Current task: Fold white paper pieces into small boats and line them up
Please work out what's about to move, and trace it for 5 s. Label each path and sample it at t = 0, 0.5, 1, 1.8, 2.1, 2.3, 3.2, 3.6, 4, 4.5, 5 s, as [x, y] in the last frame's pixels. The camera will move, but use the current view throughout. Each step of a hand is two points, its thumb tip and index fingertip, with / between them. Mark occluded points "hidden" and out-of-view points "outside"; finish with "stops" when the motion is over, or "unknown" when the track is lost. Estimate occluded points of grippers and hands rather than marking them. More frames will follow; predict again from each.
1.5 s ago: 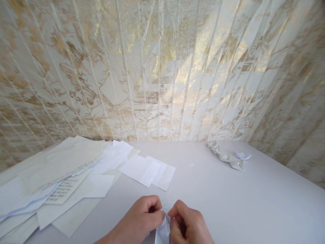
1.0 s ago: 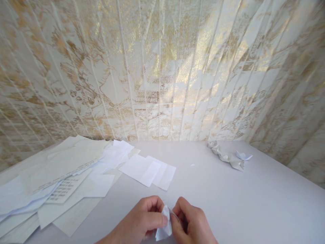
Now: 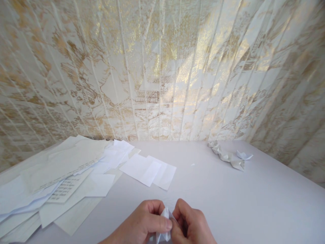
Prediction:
small white paper boat: [165, 226] [165, 228] [168, 232] [170, 227] [167, 233] [164, 232] [168, 220] [167, 224] [169, 217] [167, 214] [166, 217]
left hand: [166, 227]/[160, 221] [166, 217]/[162, 212] [162, 220]/[161, 219] [165, 215]/[169, 220] [165, 214]/[169, 222] [166, 219]/[171, 225] [169, 215]/[161, 215] [165, 210]/[159, 217] [169, 228]/[166, 206] [167, 213]/[170, 217] [160, 223]/[172, 205]
right hand: [172, 225]/[177, 227] [170, 218]/[173, 221] [173, 213]/[174, 224] [176, 217]/[174, 225] [173, 219]/[174, 227] [173, 219]/[175, 228] [172, 215]/[171, 222] [170, 215]/[172, 223] [172, 209]/[178, 220] [172, 210]/[177, 217] [174, 220]/[176, 221]

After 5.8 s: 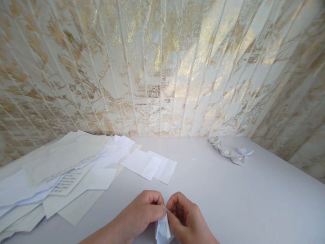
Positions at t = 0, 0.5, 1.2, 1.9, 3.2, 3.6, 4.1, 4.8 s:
small white paper boat: [164, 227] [164, 232] [163, 231] [167, 221] [167, 217] [165, 217] [168, 222] [167, 226]
left hand: [163, 214]/[158, 214] [156, 218]/[157, 223] [156, 214]/[157, 225] [160, 203]/[162, 217] [160, 207]/[163, 213] [160, 204]/[161, 216] [159, 206]/[160, 218] [160, 212]/[159, 222]
right hand: [165, 213]/[170, 216] [174, 222]/[172, 228] [173, 217]/[170, 223] [170, 205]/[170, 217] [169, 208]/[164, 205] [171, 208]/[166, 214] [172, 208]/[167, 217] [176, 213]/[169, 216]

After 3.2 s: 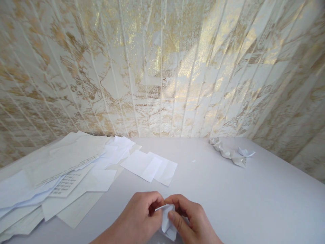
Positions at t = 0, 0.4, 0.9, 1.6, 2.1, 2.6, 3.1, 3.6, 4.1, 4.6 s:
small white paper boat: [168, 220] [166, 220] [169, 226] [168, 230] [167, 237] [166, 235] [166, 233] [166, 241] stops
left hand: [161, 210]/[164, 216] [161, 207]/[161, 219] [159, 208]/[160, 221] [161, 215]/[159, 226] [166, 217]/[165, 230] [166, 223]/[163, 223] [164, 223]/[165, 222] [161, 225]/[160, 239] [158, 222]/[159, 237] [156, 222]/[158, 236]
right hand: [170, 211]/[164, 208] [171, 211]/[167, 217] [173, 211]/[168, 220] [177, 217]/[169, 220] [176, 219]/[168, 223] [175, 219]/[169, 224] [174, 220]/[170, 225] [177, 227]/[171, 232] [175, 224]/[167, 230] [176, 222]/[169, 231]

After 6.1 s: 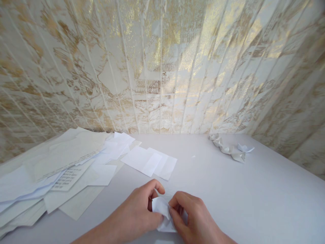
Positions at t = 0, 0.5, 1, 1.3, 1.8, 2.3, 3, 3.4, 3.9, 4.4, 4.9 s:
small white paper boat: [164, 214] [167, 204] [167, 204] [168, 208] [164, 203] [163, 205] [161, 210] [162, 209] [161, 207] [163, 198] [166, 195]
left hand: [158, 218]/[162, 198] [166, 199]/[160, 208] [158, 197]/[156, 204] [158, 198]/[156, 206] [158, 192]/[154, 199] [155, 196]/[153, 201] [156, 197]/[154, 206] [152, 197]/[149, 205] [154, 193]/[149, 200] [158, 189]/[151, 191] [161, 197]/[157, 208]
right hand: [174, 211]/[173, 215] [172, 198]/[172, 208] [175, 199]/[181, 214] [174, 192]/[177, 201] [176, 194]/[179, 202] [173, 197]/[178, 207] [173, 206]/[175, 216] [175, 206]/[176, 215] [174, 208]/[174, 217] [175, 199]/[177, 210] [175, 198]/[176, 200]

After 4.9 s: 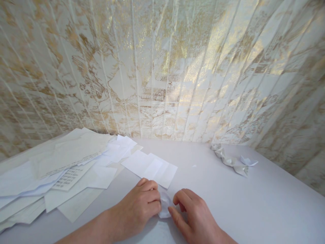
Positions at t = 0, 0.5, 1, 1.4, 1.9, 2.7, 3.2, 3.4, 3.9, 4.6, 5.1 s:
small white paper boat: [165, 205] [166, 204] [166, 202] [166, 204] [166, 206] [164, 206] [161, 205] [162, 203] [161, 206] [229, 181] [242, 184]
left hand: [160, 206]/[155, 217] [162, 206]/[157, 218] [165, 206]/[160, 216] [161, 205]/[160, 218] [162, 204]/[159, 218] [155, 190]/[144, 203] [149, 197]/[143, 204] [149, 196]/[143, 203] [154, 193]/[148, 207] [160, 203]/[154, 212] [160, 204]/[155, 213]
right hand: [174, 208]/[175, 210] [175, 206]/[172, 220] [168, 206]/[173, 219] [170, 203]/[171, 216] [172, 205]/[172, 217] [179, 192]/[178, 199] [175, 207]/[172, 215] [179, 203]/[175, 212] [173, 204]/[171, 215] [242, 187]/[235, 188] [243, 188]/[240, 188]

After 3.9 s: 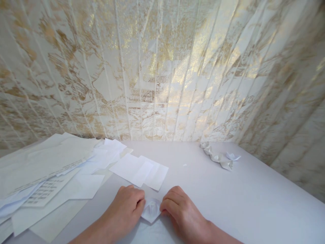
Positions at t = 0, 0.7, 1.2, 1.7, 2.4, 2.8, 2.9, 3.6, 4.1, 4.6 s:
small white paper boat: [151, 209] [217, 177] [228, 179] [246, 171] [230, 151] [227, 150] [227, 150] [223, 148] [225, 151] [223, 149]
left hand: [145, 197]/[139, 212] [152, 206]/[146, 216] [152, 207]/[146, 218] [152, 209]/[147, 218] [153, 211]/[148, 220] [147, 196]/[149, 193] [146, 194]/[147, 175] [147, 195]/[145, 178] [147, 195]/[146, 178] [146, 193]/[144, 176]
right hand: [165, 205]/[163, 217] [228, 182]/[222, 183] [229, 182]/[227, 182] [249, 177]/[249, 177] [228, 159]/[228, 156] [231, 154]/[231, 152] [233, 152]/[232, 149] [226, 151]/[226, 149] [224, 151]/[224, 148] [185, 161]/[182, 155]

